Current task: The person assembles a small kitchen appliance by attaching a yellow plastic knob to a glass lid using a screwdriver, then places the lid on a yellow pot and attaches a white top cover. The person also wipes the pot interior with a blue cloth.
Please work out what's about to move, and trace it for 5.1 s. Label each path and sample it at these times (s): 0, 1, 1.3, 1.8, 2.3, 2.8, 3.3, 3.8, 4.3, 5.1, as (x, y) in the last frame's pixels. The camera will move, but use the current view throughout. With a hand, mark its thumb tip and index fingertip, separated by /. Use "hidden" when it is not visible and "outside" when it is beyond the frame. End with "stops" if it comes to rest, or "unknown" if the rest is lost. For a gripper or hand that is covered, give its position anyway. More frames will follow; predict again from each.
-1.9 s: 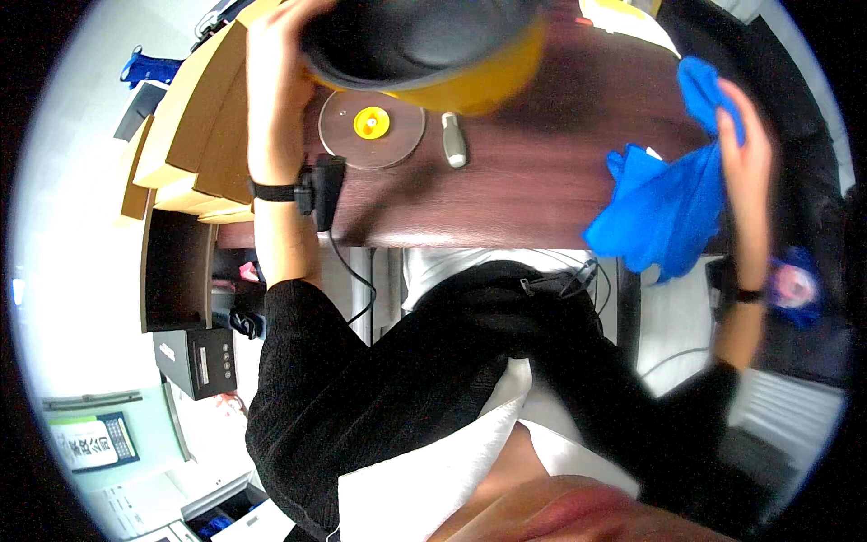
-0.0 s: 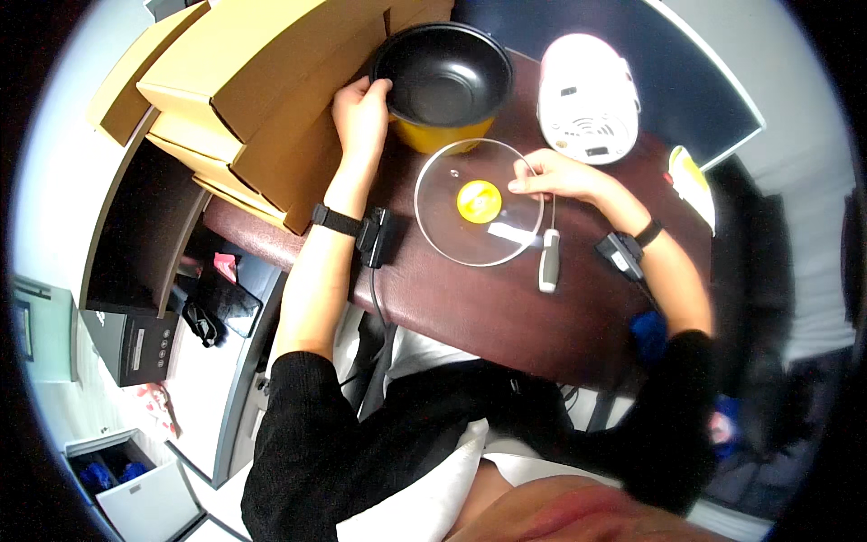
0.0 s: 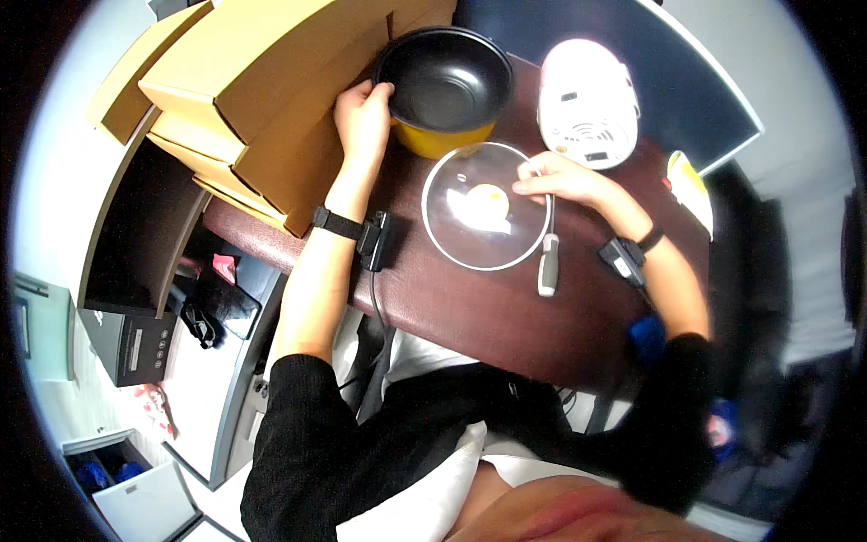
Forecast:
glass lid with yellow knob: (486, 206) (450, 88) (444, 78) (449, 78) (456, 76) stops
pink and white cooker base with perforated tray: (591, 126) (591, 126) (591, 126) (591, 126) (581, 125) (607, 136) (614, 137) (629, 146) (639, 176) (633, 217)
pink domed cooker cover: (581, 60) (581, 60) (581, 60) (581, 60) (578, 58) (608, 71) (634, 85) (658, 95) (653, 105) (661, 150)
left hand: (389, 78)/(391, 91) (372, 66)/(387, 102) (388, 72)/(391, 102) (393, 75)/(398, 91) (393, 77)/(397, 96) (388, 76)/(396, 90) (387, 81)/(372, 65) (627, 104)/(597, 61) (631, 71)/(594, 29) (660, 178)/(632, 80)
right hand: (516, 190)/(539, 196) (486, 100)/(471, 82) (471, 134)/(465, 84) (486, 121)/(474, 83) (570, 80)/(580, 51) (642, 124)/(646, 104) (644, 128)/(651, 113) (632, 152)/(652, 131) (625, 202)/(640, 183) (681, 172)/(647, 174)

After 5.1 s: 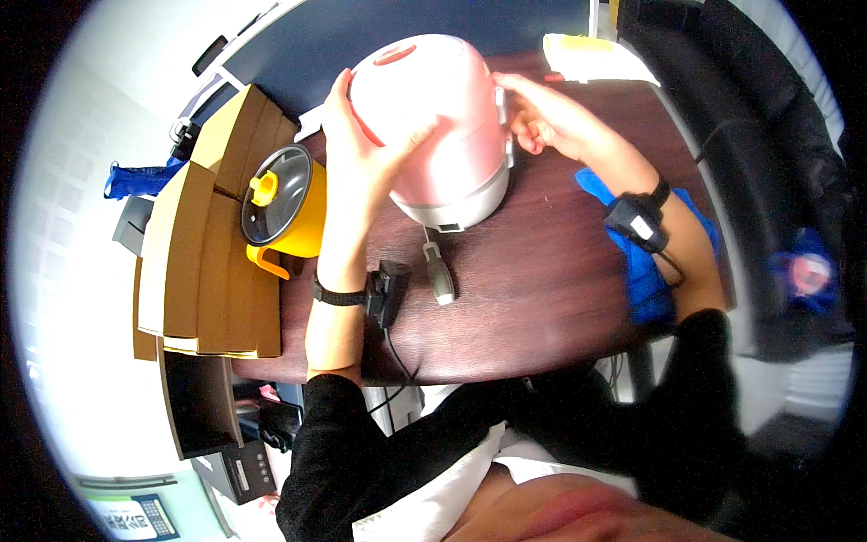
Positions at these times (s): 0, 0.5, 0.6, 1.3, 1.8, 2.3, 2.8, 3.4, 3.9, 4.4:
pink and white cooker base with perforated tray: (454, 183) (471, 168) stops
pink domed cooker cover: (423, 98) (448, 86) (450, 87) (450, 89) (451, 87) (456, 86) (452, 89) (450, 88) (449, 89) (444, 79)
left hand: (436, 127)/(345, 77) (368, 90)/(371, 94) (368, 89)/(396, 107) (371, 95)/(392, 127) (373, 98)/(394, 125) (375, 97)/(400, 126) (373, 102)/(393, 143) (367, 98)/(398, 133) (369, 99)/(381, 133) (355, 94)/(363, 114)
right hand: (500, 74)/(487, 105) (523, 55)/(524, 91) (526, 56)/(526, 92) (530, 51)/(526, 73) (529, 54)/(529, 76) (533, 53)/(524, 70) (529, 56)/(518, 75) (530, 59)/(513, 74) (530, 59)/(516, 76) (541, 45)/(525, 59)

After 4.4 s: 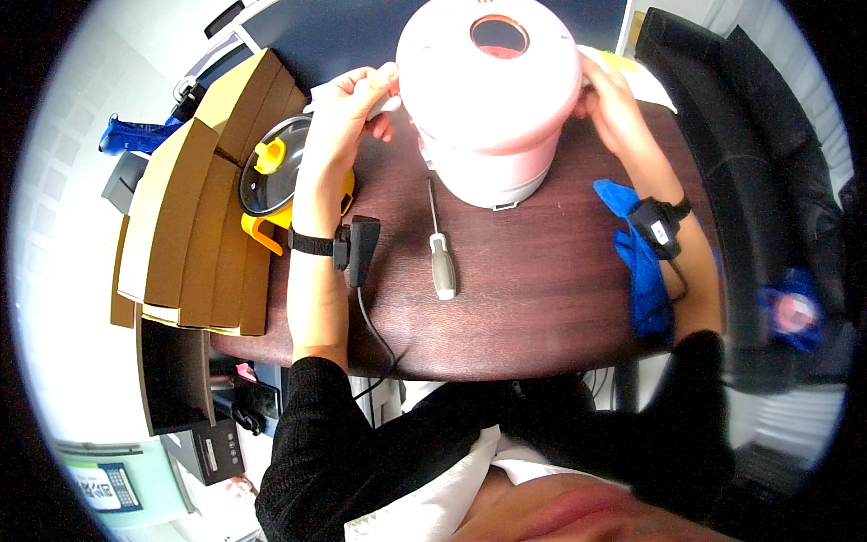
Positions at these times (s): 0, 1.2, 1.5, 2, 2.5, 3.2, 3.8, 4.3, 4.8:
pink and white cooker base with perforated tray: (490, 168) (490, 168) (497, 129) (498, 82) stops
pink domed cooker cover: (488, 68) (405, 114) (344, 75) (358, 74) (422, 131) (502, 196) (499, 198) stops
left hand: (388, 68)/(391, 90) (348, 98)/(327, 52) (237, 75)/(253, 55) (246, 70)/(266, 51) (365, 95)/(355, 75) (485, 154)/(452, 166) (494, 43)/(503, 35) (488, 43)/(497, 41) (460, 25)/(457, 28)
right hand: (582, 53)/(563, 64) (496, 192)/(497, 167) (493, 239)/(493, 209) (498, 185)/(498, 142) (510, 146)/(511, 139) (516, 132)/(510, 140) (513, 133)/(504, 155) stops

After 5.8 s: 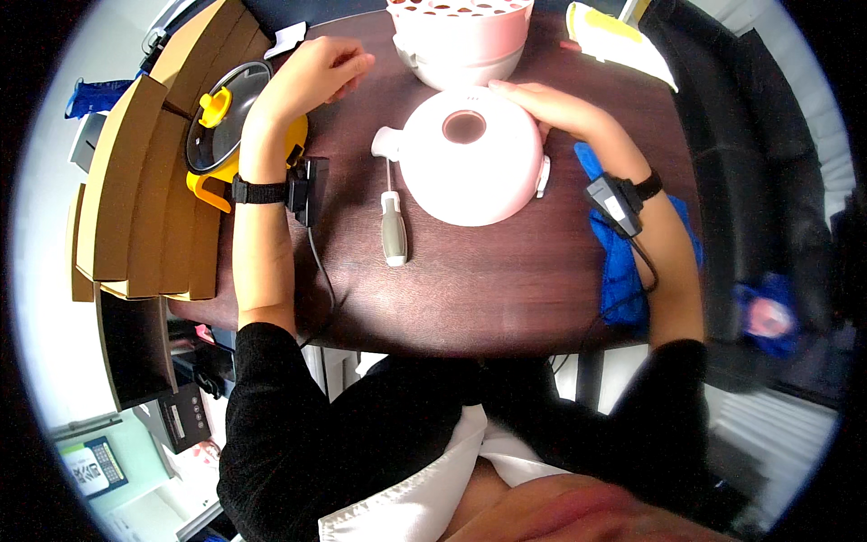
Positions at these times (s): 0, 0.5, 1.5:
left hand: (374, 63)/(356, 77) (469, 172)/(469, 78) (461, 205)/(490, 89)
right hand: (491, 82)/(482, 103) (496, 77)/(497, 107) (500, 80)/(525, 120)

